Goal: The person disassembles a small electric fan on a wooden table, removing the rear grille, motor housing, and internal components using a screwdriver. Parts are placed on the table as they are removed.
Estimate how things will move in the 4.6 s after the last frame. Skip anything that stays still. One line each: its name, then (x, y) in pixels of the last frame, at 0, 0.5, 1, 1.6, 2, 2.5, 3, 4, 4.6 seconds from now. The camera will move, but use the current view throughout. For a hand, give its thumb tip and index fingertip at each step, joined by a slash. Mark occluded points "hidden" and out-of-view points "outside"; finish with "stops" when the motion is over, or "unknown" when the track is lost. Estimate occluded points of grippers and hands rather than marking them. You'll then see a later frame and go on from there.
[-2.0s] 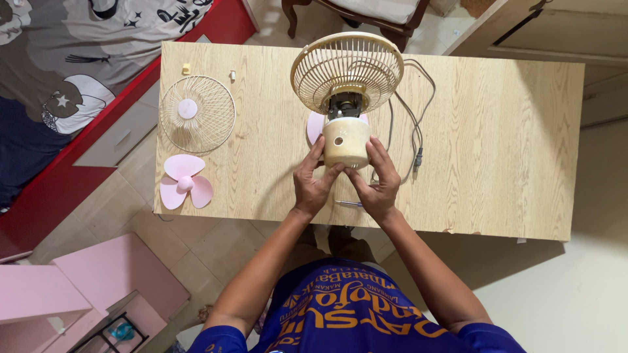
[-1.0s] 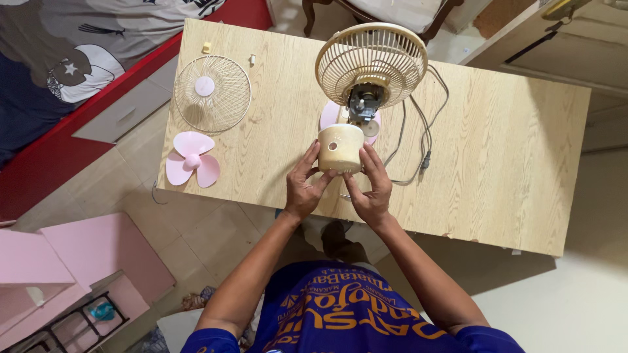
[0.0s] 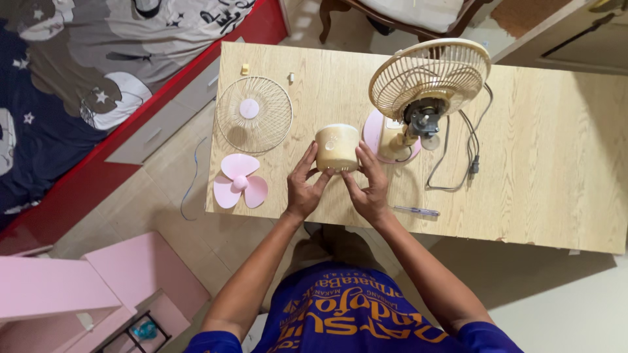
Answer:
cream plastic motor housing: (337, 147) (320, 116) (314, 95) (314, 77) (315, 71) stops
left hand: (333, 170)/(317, 141) (314, 129)/(298, 109) (305, 101)/(293, 83) (307, 76)/(295, 67) (307, 70)/(297, 64) (306, 77)/(290, 66) (320, 130)/(310, 111) (392, 195)/(381, 163) (421, 166)/(404, 138)
right hand: (344, 172)/(357, 146) (327, 137)/(339, 110) (320, 108)/(331, 88) (320, 80)/(331, 67) (322, 70)/(332, 59) (323, 77)/(337, 65) (346, 125)/(356, 108) (441, 191)/(456, 175) (464, 167)/(476, 147)

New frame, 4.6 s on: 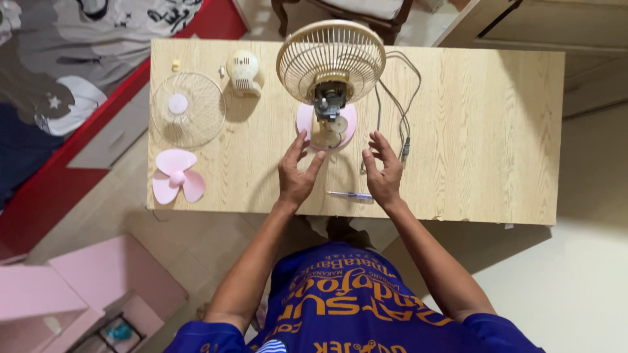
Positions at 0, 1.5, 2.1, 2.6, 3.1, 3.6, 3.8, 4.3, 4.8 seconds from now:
small screwdriver with clear blue handle: (353, 195) (349, 188) (356, 161) (354, 141) (363, 112) (367, 100) stops
left hand: (322, 153)/(304, 128) (336, 188)/(334, 189) (334, 165)/(332, 160) (325, 143)/(326, 135) (331, 121)/(326, 102) (331, 119)/(324, 98) stops
right hand: (365, 152)/(376, 131) (362, 191)/(362, 188) (365, 165)/(368, 157) (364, 149)/(365, 137) (384, 112)/(388, 98) (379, 99)/(385, 80) (378, 94)/(382, 74) (373, 91)/(374, 70) (375, 92)/(376, 71)

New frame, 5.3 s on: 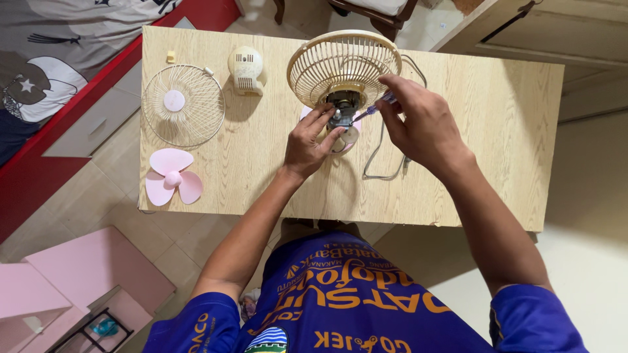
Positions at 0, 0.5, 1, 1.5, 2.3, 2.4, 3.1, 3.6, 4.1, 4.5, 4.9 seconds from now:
small screwdriver with clear blue handle: (373, 109) (361, 112) (362, 112) (367, 106) (364, 113) (366, 111) (370, 111) (371, 111) (380, 122) (356, 170) (338, 179)
left hand: (341, 131)/(333, 109) (341, 130)/(333, 109) (340, 130)/(333, 110) (342, 131)/(334, 108) (341, 132)/(334, 110) (341, 132)/(334, 109) (341, 132)/(333, 109) (341, 132)/(333, 108) (347, 140)/(339, 113) (329, 169)/(332, 165) (318, 180)/(319, 179)
right hand: (380, 103)/(380, 80) (362, 99)/(373, 100) (362, 108)/(369, 104) (364, 110)/(363, 86) (370, 104)/(378, 97) (371, 106)/(374, 92) (388, 100)/(377, 103) (379, 103)/(373, 105) (387, 127)/(386, 121) (364, 176)/(365, 170) (346, 184)/(345, 180)

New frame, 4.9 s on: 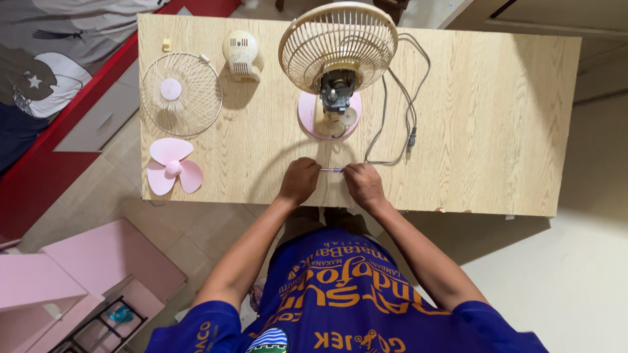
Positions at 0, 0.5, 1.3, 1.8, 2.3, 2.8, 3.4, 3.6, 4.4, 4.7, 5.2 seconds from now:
desk fan body with pink base and rear grille: (338, 79) (338, 79) (338, 79) (338, 80) (337, 80) (337, 82) (337, 82) (338, 82) (327, 90) stops
tiny metal screw: hidden hidden hidden hidden hidden hidden hidden hidden (344, 121) (329, 134) (268, 150)
left hand: (318, 171)/(319, 169) (318, 175)/(319, 174) (335, 126)/(327, 109) (335, 113)/(327, 92) (334, 115)/(328, 93) (334, 116)/(328, 94) (336, 116)/(328, 94) (336, 116)/(328, 94) (339, 127)/(341, 118) (325, 134)/(324, 130) (272, 153)/(271, 149)
right hand: (346, 174)/(345, 170) (346, 176)/(344, 171) (363, 117)/(363, 110) (346, 105)/(346, 100) (345, 107)/(350, 102) (344, 107)/(352, 104) (346, 109)/(348, 106) (349, 105)/(348, 103) (352, 124)/(345, 117) (338, 133)/(332, 128) (282, 148)/(282, 146)

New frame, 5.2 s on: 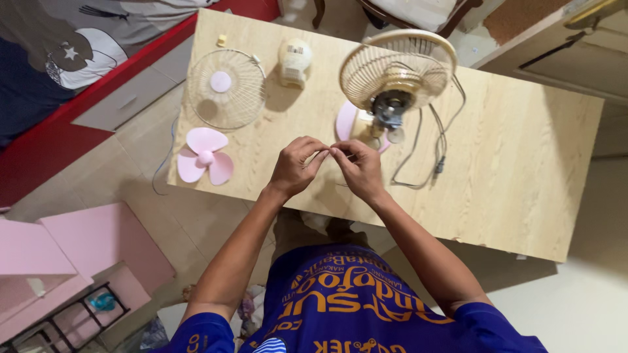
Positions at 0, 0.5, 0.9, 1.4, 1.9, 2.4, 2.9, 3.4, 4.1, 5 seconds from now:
small screwdriver with clear blue handle: (372, 190) (372, 190) (372, 190) (372, 190) (372, 190) (372, 190) (372, 190) (372, 190) (378, 191) (422, 164)
tiny metal screw: (330, 148) (278, 118) (273, 103) (271, 97) (271, 100) (286, 108) (304, 120) (304, 120) hidden hidden
left hand: (326, 152)/(325, 149) (282, 124)/(282, 122) (278, 114)/(279, 110) (275, 112)/(277, 109) (275, 112)/(276, 109) (289, 147)/(288, 136) (364, 180)/(366, 166) (379, 174)/(377, 162) (359, 191)/(360, 187) (393, 160)/(394, 153)
right hand: (333, 150)/(332, 149) (287, 126)/(290, 124) (281, 112)/(282, 108) (281, 109)/(281, 104) (280, 111)/(281, 104) (310, 145)/(315, 137) (393, 180)/(397, 173) (413, 183)/(417, 174) (390, 199)/(390, 190) (427, 174)/(431, 164)

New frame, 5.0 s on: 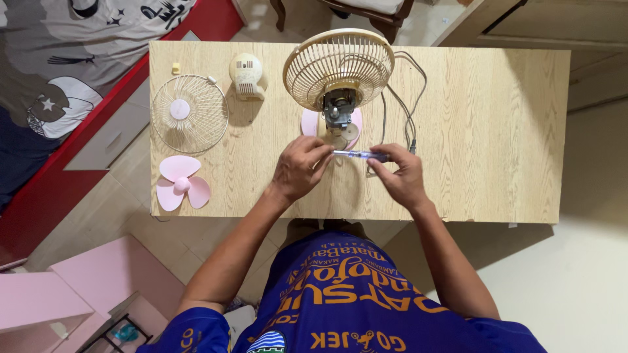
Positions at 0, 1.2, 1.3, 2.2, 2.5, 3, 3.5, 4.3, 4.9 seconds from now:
small screwdriver with clear blue handle: (359, 154) (370, 99) (366, 98) (355, 96) (354, 95) (359, 92) (357, 92) (348, 91) (345, 85)
left hand: (330, 156)/(330, 149) (334, 129)/(311, 77) (334, 129)/(311, 77) (336, 134)/(327, 118) stops
right hand: (370, 162)/(372, 151) (381, 95)/(384, 77) (378, 94)/(379, 75) (361, 91)/(358, 68) (359, 89)/(355, 65) (362, 83)/(359, 60) (362, 82)/(356, 60) (342, 89)/(342, 70) (333, 85)/(342, 68)

